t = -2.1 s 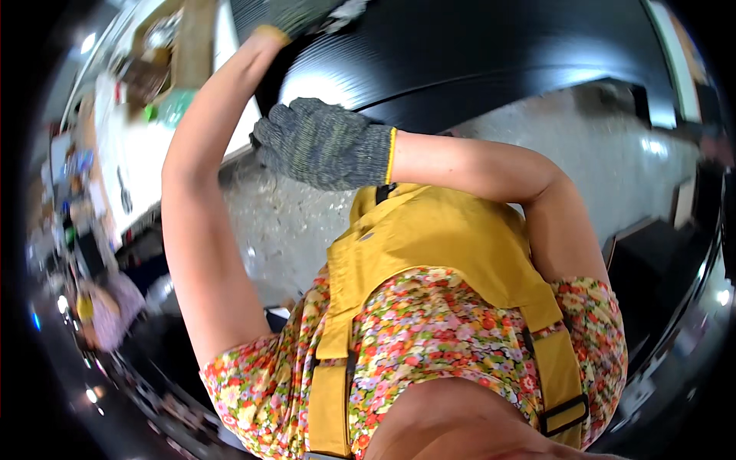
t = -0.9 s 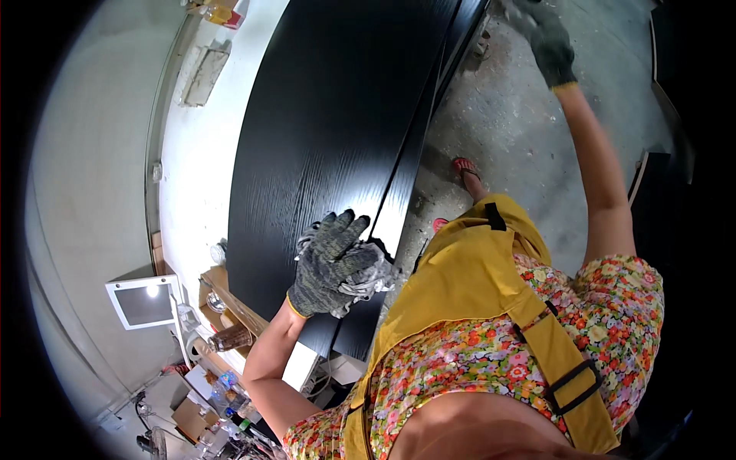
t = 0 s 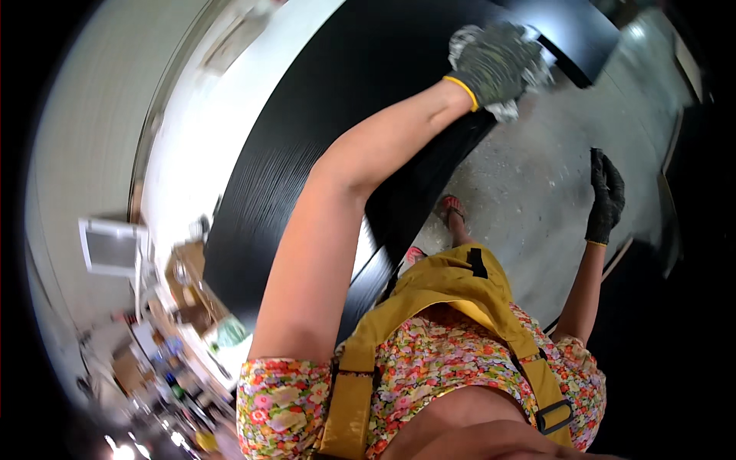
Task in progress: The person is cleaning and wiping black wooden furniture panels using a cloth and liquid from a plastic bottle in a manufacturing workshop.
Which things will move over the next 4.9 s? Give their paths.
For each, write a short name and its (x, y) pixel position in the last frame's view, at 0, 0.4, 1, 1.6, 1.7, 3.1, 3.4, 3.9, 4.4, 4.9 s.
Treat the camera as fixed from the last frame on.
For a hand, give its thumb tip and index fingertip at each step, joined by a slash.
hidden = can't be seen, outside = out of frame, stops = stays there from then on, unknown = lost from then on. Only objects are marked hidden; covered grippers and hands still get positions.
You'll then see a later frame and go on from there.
crumpled grey cloth: (506, 78) (405, 218) (296, 323) (233, 226) (226, 228) (456, 119) (397, 231) (248, 286) (230, 270) (184, 283)
black wood-grain panel: (351, 109) (351, 109) (351, 109) (365, 149) (369, 147) (374, 131) (374, 131) (368, 154) (406, 179) (392, 182)
wide flat scraper: (596, 159) (443, 53) (430, 58) (418, 68) (410, 70) (532, 100) (519, 22) (491, 3) (583, 87) (588, 110)
left hand: (524, 75)/(535, 50) (407, 229)/(402, 189) (296, 318)/(272, 310) (228, 219)/(222, 210) (228, 221)/(218, 216) (497, 131)/(520, 109) (387, 241)/(372, 202) (238, 273)/(231, 261) (219, 266)/(214, 255) (170, 276)/(165, 268)
right hand: (597, 168)/(601, 157) (453, 63)/(449, 42) (437, 63)/(428, 47) (427, 76)/(416, 62) (426, 78)/(418, 61) (522, 91)/(502, 78) (532, 21)/(515, 8) outside (589, 82)/(588, 74) (594, 111)/(585, 98)

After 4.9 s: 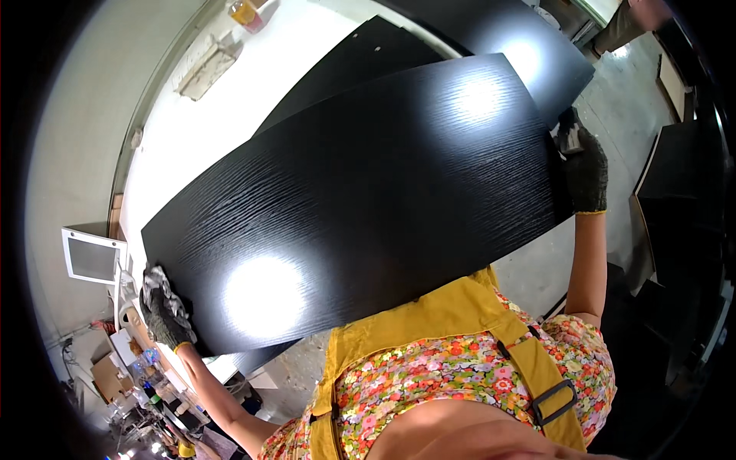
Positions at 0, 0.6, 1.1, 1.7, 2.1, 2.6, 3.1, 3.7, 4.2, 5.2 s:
crumpled grey cloth: (167, 297) (266, 28) (403, 39) (385, 38) (363, 33) (251, 274) (385, 155) (300, 134) (374, 203) (209, 287)
black wood-grain panel: (368, 201) (444, 128) (510, 126) (452, 72) (450, 53) (430, 150) stops
wide flat scraper: (568, 132) (612, 251) (609, 293) (591, 195) (581, 157) (576, 148) (547, 222) (478, 191) (457, 131) (501, 94)
left hand: (153, 291)/(147, 282) (263, 10)/(260, 3) (439, 30)/(432, 27) (391, 29)/(386, 16) (348, 13)/outside (248, 273)/(227, 246) (389, 134)/(398, 97) (295, 123)/(283, 89) (369, 180)/(395, 153) (219, 292)/(211, 286)
right hand: (574, 134)/(566, 120) (621, 256)/(619, 241) (617, 299)/(619, 284) (596, 201)/(596, 185) (587, 159)/(589, 147) (592, 154)/(584, 148) (563, 236)/(567, 207) (492, 206)/(511, 181) (458, 146)/(480, 123) (509, 96)/(505, 88)

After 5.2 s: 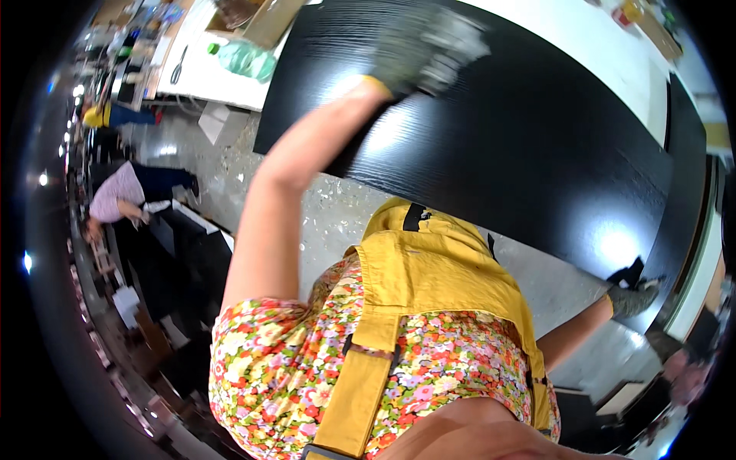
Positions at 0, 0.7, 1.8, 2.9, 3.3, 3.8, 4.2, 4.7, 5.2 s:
crumpled grey cloth: (452, 49) (331, 76) (495, 124) (505, 109) (489, 93) (434, 56) (411, 47) stops
wide flat scraper: (650, 283) (567, 144) (545, 71) (508, 36) (502, 22) outside outside stops
thin dark blade: outside outside outside outside (589, 209) (609, 233) (620, 249) (557, 210) (469, 167)
left hand: (454, 65)/(452, 51) (341, 63)/(338, 36) (541, 104)/(531, 61) (528, 78)/(509, 40) (506, 55)/(500, 21) (443, 26)/(446, 3) (422, 20)/outside stops
right hand: (651, 289)/(652, 284) (590, 161)/(575, 129) outside outside (587, 227)/(594, 217) (626, 276)/(634, 274) (617, 258)/(620, 258) (538, 217)/(544, 204) (501, 184)/(504, 183)

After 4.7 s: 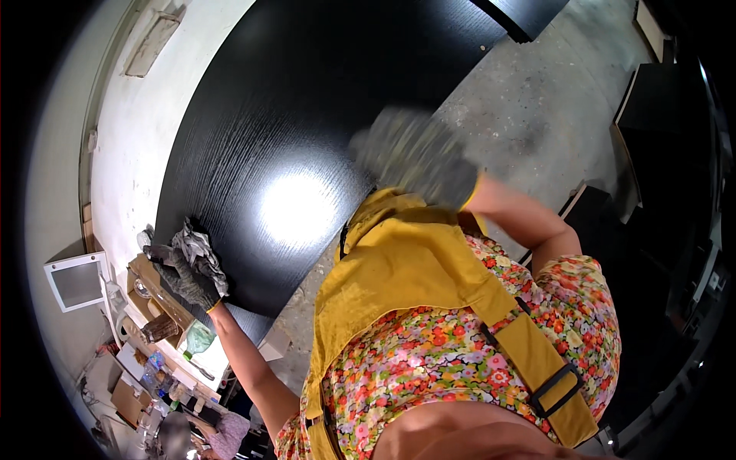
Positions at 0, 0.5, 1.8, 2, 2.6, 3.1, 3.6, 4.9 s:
crumpled grey cloth: (200, 255) (202, 255) (209, 256) (207, 256) (210, 254) (208, 250) (214, 255) (260, 358)
wide flat scraper: (154, 253) (155, 253) (162, 254) (160, 254) (161, 251) (159, 246) (163, 252) (235, 382)
thin dark blade: (372, 112) (306, 228) outside outside outside (312, 19) (305, 106) (264, 259)
left hand: (174, 249)/(154, 248) (171, 251)/(154, 249) (180, 252)/(161, 254) (178, 251)/(160, 253) (179, 249)/(161, 249) (178, 244)/(158, 242) (179, 247)/(159, 246) (244, 372)/(236, 360)
right hand: (374, 149)/(362, 131) (321, 206)/(324, 197) outside outside (259, 44)/(259, 37) (330, 23)/(316, 20) (353, 105)/(330, 102) (265, 230)/(256, 223)

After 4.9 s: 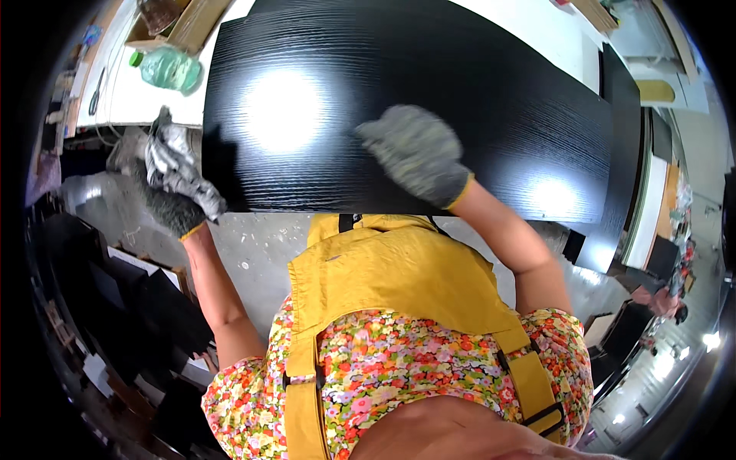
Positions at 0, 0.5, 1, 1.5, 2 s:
crumpled grey cloth: (181, 167) (196, 186) (200, 172) (201, 162) (199, 166)
wide flat scraper: (129, 149) (153, 173) (157, 166) (146, 168) (147, 182)
thin dark blade: (366, 132) (389, 28) (412, 18) (338, 55) (262, 112)
left hand: (151, 155)/(160, 134) (169, 188)/(169, 165) (164, 183)/(168, 162) (172, 175)/(160, 167) (173, 182)/(158, 178)
right hand: (390, 121)/(392, 109) (394, 38)/(398, 27) (421, 24)/(423, 13) (312, 74)/(307, 64) (272, 124)/(266, 118)

